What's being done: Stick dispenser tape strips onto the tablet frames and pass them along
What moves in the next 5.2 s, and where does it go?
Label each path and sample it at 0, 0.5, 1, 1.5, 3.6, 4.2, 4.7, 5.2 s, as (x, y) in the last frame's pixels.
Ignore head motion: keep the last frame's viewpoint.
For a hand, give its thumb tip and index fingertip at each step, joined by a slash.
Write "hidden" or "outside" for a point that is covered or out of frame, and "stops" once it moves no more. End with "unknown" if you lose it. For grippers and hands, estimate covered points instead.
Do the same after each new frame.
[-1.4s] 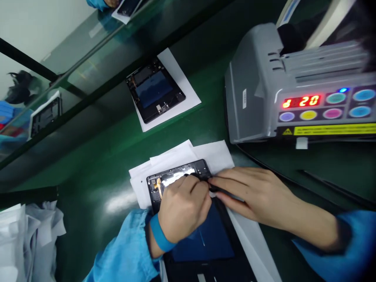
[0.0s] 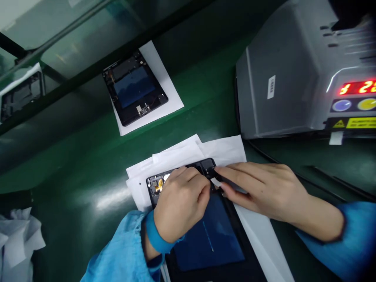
small white tape strip: hidden hidden hidden hidden (217, 218) (159, 186) stops
thin black pry tool: (230, 183) hidden hidden hidden hidden (169, 193) (171, 192) hidden
left hand: (206, 183)/(209, 192) (207, 182)/(208, 193) (206, 182)/(207, 193) (209, 190)/(205, 197) (143, 223)/(146, 212) (163, 220)/(165, 195) (161, 218)/(164, 195) (92, 172)/(92, 161)
right hand: (224, 180)/(217, 174) (222, 177)/(217, 173) (223, 176)/(217, 175) (225, 195)/(213, 189) (232, 227)/(221, 217) (165, 187)/(158, 185) (167, 188)/(161, 184) (184, 198)/(161, 193)

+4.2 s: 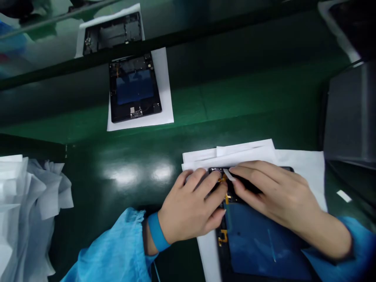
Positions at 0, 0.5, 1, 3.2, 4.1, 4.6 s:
black tablet frame on white sheet: (135, 87) (135, 87) (135, 87) (277, 247) (263, 242) (263, 242)
small white tape strip: (228, 174) (224, 175) (220, 175) hidden hidden hidden
small white tape strip: hidden hidden hidden (350, 201) (337, 195) (334, 205)
thin black pry tool: (247, 184) (241, 184) hidden hidden hidden (368, 219)
left hand: (226, 210)/(225, 186) (225, 209)/(224, 185) (144, 140)/(143, 129) (267, 264)/(236, 265) (319, 203)/(300, 208) (326, 201)/(307, 209)
right hand: (236, 177)/(228, 173) (233, 179)/(225, 173) (249, 195)/(221, 183) (366, 212)/(360, 213) (345, 198)/(334, 192) (347, 208)/(329, 198)

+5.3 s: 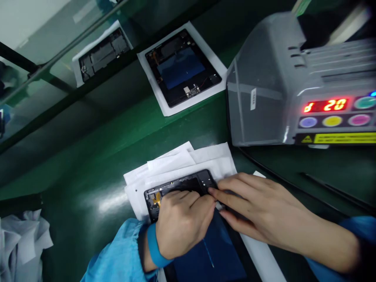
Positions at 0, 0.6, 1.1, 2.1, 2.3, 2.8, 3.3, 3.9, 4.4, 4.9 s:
small white tape strip: (219, 206) (221, 222) (220, 220) (218, 214) (218, 213) (213, 205) (213, 192) (210, 192) (208, 193) hidden
left hand: (212, 202)/(210, 210) (204, 203)/(204, 209) (206, 203)/(204, 213) (206, 199)/(206, 203) (207, 199)/(206, 202) (208, 205)/(203, 207) stops
right hand: (222, 207)/(209, 192) (226, 220)/(213, 200) (224, 217)/(213, 200) (223, 213)/(213, 198) (223, 211)/(213, 200) (220, 204)/(209, 200) (218, 192)/(211, 190) (214, 192)/(212, 190) (213, 194)/(211, 193) (213, 203)/(210, 199)

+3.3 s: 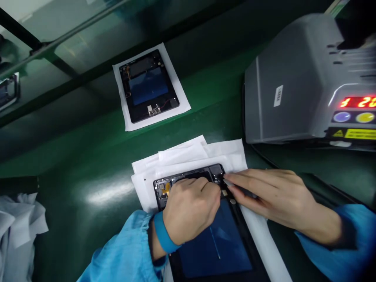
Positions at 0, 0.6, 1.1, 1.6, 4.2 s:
right hand: (232, 183)/(226, 180) (228, 183)/(226, 180) (227, 184)/(225, 184) (228, 193)/(222, 190) unknown

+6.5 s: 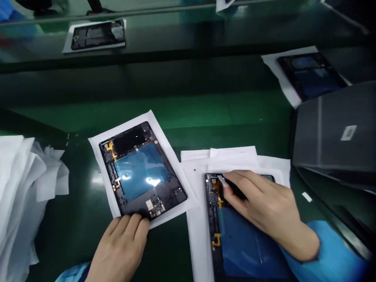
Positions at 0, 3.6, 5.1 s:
black tablet frame on white sheet: (142, 172) hidden (269, 248)
small white tape strip: hidden outside (307, 207)
thin black pry tool: (235, 188) outside hidden
right hand: (228, 180)/(226, 177) outside (315, 216)/(309, 209)

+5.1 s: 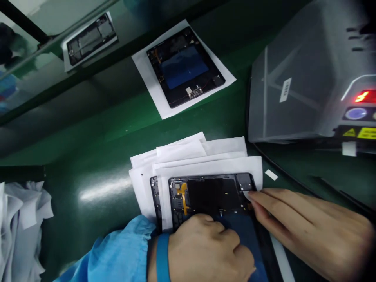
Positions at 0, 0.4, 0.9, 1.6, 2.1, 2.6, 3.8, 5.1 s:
small white tape strip: (248, 195) (246, 195) (248, 193) (256, 194) (247, 197) hidden (243, 216) hidden
small white tape strip: hidden hidden hidden hidden hidden hidden (237, 237) (175, 189)
left hand: (256, 267)/(229, 260) (259, 269)/(232, 260) (239, 212)/(229, 213) (240, 200)/(242, 203) (241, 206)/(234, 208) (233, 199)/(230, 204) (176, 247)/(169, 212) (172, 224)/(173, 202)
right hand: (257, 204)/(250, 198) (255, 205)/(250, 204) (260, 205)/(248, 194) (265, 204)/(250, 191) (260, 217)/(249, 208) (260, 219)/(246, 204) (230, 234)/(217, 227) (184, 192)/(182, 187)

